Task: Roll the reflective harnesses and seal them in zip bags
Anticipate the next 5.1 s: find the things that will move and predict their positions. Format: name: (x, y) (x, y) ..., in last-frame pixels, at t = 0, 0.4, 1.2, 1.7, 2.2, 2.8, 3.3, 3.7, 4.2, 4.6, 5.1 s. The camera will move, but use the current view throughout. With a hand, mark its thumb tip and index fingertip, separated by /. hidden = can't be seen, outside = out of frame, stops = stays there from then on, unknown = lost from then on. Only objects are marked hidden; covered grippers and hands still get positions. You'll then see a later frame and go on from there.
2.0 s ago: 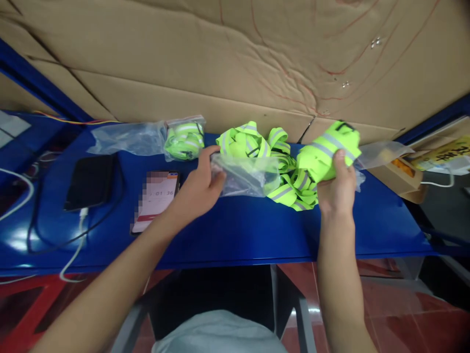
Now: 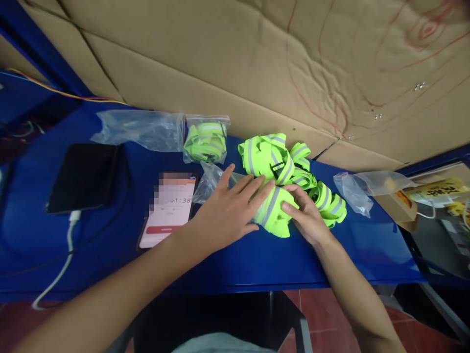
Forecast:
neon green reflective harness: (273, 208) (278, 209) (255, 211) (265, 259) (261, 234) (259, 230) (263, 236) (263, 240) (264, 246) (265, 252) (261, 240)
clear zip bag: (222, 187) (235, 186) (258, 212) (270, 252) (268, 225) (266, 221) (268, 226) (269, 228) (269, 234) (270, 241) (267, 222)
left hand: (257, 220)/(274, 183) (264, 219)/(283, 187) (289, 230)/(304, 205) (293, 226)/(289, 210) (265, 183)/(270, 190) (259, 177)/(263, 183) (270, 188)/(271, 189) (271, 191)/(272, 192) (278, 198)/(279, 197) (276, 199)/(279, 206) (268, 197)/(264, 201)
right hand: (280, 201)/(281, 188) (279, 206)/(288, 189) (282, 252)/(272, 213) (286, 230)/(283, 213) (292, 203)/(291, 203) (292, 197)/(292, 203) (289, 201)/(292, 206) (286, 205)/(288, 209) (283, 208)/(286, 211) (277, 210)/(278, 211) (277, 203)/(274, 210)

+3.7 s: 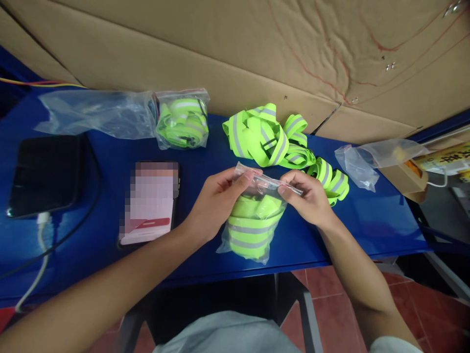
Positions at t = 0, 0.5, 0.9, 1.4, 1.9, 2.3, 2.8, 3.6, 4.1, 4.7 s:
neon green reflective harness: (253, 227) (255, 234) (257, 240) (251, 229) (252, 227) (255, 227) (249, 222) (251, 222) (253, 219) (248, 207)
clear zip bag: (253, 216) (255, 222) (255, 230) (250, 221) (252, 217) (256, 218) (249, 213) (251, 214) (254, 211) (249, 199)
left hand: (258, 172)/(262, 174) (266, 180)/(270, 180) (265, 182)/(271, 189) (257, 181)/(255, 185) (257, 181)/(253, 187) (260, 184)/(251, 190) (249, 178)/(250, 188) (238, 169)/(247, 183) (240, 169)/(245, 183) (228, 156)/(232, 168)
right hand: (278, 187)/(282, 191) (276, 191)/(279, 194) (268, 193)/(271, 195) (269, 186)/(267, 194) (267, 186)/(266, 195) (269, 186)/(269, 195) (263, 191)/(266, 194) (269, 186)/(266, 194) (271, 185)/(267, 194) (274, 183)/(260, 190)

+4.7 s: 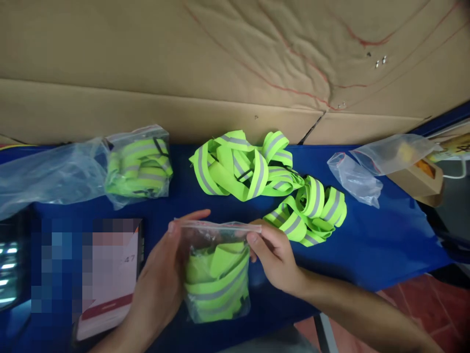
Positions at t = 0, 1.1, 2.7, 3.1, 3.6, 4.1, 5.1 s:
neon green reflective harness: (217, 281) hidden (175, 166) stops
clear zip bag: (217, 271) hidden (173, 158) stops
neon green reflective harness: (229, 166) (229, 166) (220, 245) (218, 226) (236, 241) (238, 241) (281, 290)
right hand: (249, 238)/(236, 244) (288, 210)/(274, 203) (262, 248)/(251, 223) (259, 240)/(242, 223) (316, 194)/(314, 174) (273, 203)/(264, 183) (264, 242)/(264, 233)

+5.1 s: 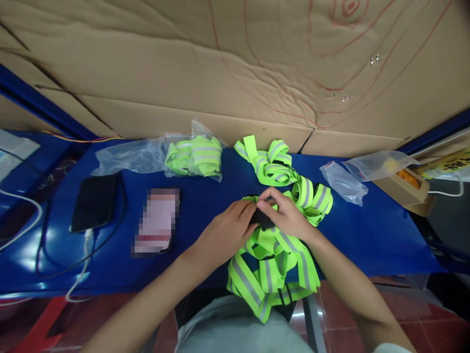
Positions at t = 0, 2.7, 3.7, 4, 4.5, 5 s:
neon green reflective harness: (270, 257) (274, 228) (260, 253) (260, 250) (267, 241) (265, 233)
right hand: (258, 202)/(259, 203) (354, 229)/(358, 199) (270, 249)/(269, 220) (272, 290)/(267, 221) (278, 221)/(275, 224) (293, 208)/(275, 210)

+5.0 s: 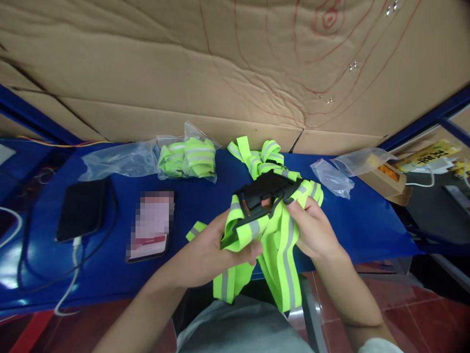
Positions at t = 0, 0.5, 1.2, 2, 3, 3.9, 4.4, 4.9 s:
neon green reflective harness: (263, 226) (262, 230) (257, 227) (258, 215) (251, 228) (246, 223) (257, 213) (248, 221)
right hand: (287, 200)/(270, 205) (282, 202)/(269, 222) (264, 203)/(255, 210) (265, 175)/(270, 171) (260, 209)/(256, 192) (267, 225)/(255, 187) (269, 201)/(272, 188) (264, 224)/(253, 192)

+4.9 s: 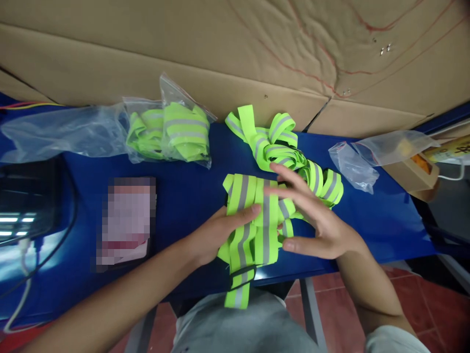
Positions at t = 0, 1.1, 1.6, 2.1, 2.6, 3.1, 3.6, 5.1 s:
neon green reflective harness: (253, 226) (267, 217) (284, 204) (280, 218) (278, 215) (279, 207) (267, 215) (245, 212)
left hand: (266, 207)/(273, 207) (271, 249)/(282, 221) (280, 269)/(294, 242) (256, 226)/(278, 210) (283, 254)/(289, 240) (269, 247)/(272, 242) (288, 249)/(286, 224) unknown
right hand: (277, 236)/(264, 192) (282, 220)/(279, 191) (297, 189)/(305, 167) (288, 219)/(297, 187) (288, 213)/(294, 184) (296, 205)/(290, 180) (275, 213)/(282, 188) (271, 217)/(248, 216)

